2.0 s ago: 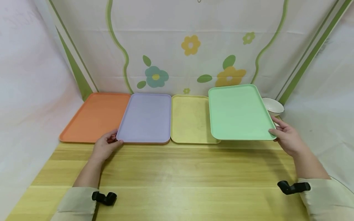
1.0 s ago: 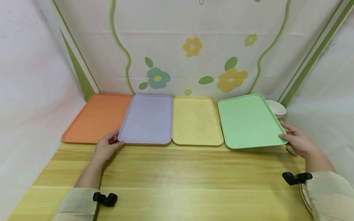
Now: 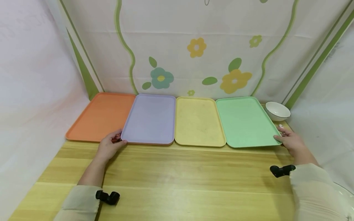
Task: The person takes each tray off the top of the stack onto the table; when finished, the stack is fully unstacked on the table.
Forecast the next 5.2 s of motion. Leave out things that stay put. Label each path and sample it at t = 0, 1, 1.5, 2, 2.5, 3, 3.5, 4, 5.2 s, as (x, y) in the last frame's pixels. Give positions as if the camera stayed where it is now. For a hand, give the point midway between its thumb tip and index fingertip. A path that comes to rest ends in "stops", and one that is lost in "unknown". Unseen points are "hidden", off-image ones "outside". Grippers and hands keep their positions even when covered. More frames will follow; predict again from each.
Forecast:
purple tray: (150, 118) (150, 118) (150, 118) (150, 118) (150, 118) (150, 118) (150, 118) (150, 118) (157, 113)
right hand: (277, 131) (274, 127) (250, 119) (216, 120) (192, 122) (176, 127) (173, 130) (173, 129) (181, 121)

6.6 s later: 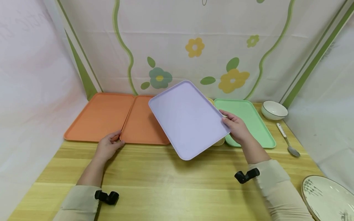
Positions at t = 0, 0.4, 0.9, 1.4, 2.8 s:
purple tray: (188, 118) (193, 121) (197, 138) (197, 155) (194, 175)
right hand: (221, 114) (226, 116) (229, 122) (226, 131) (214, 147)

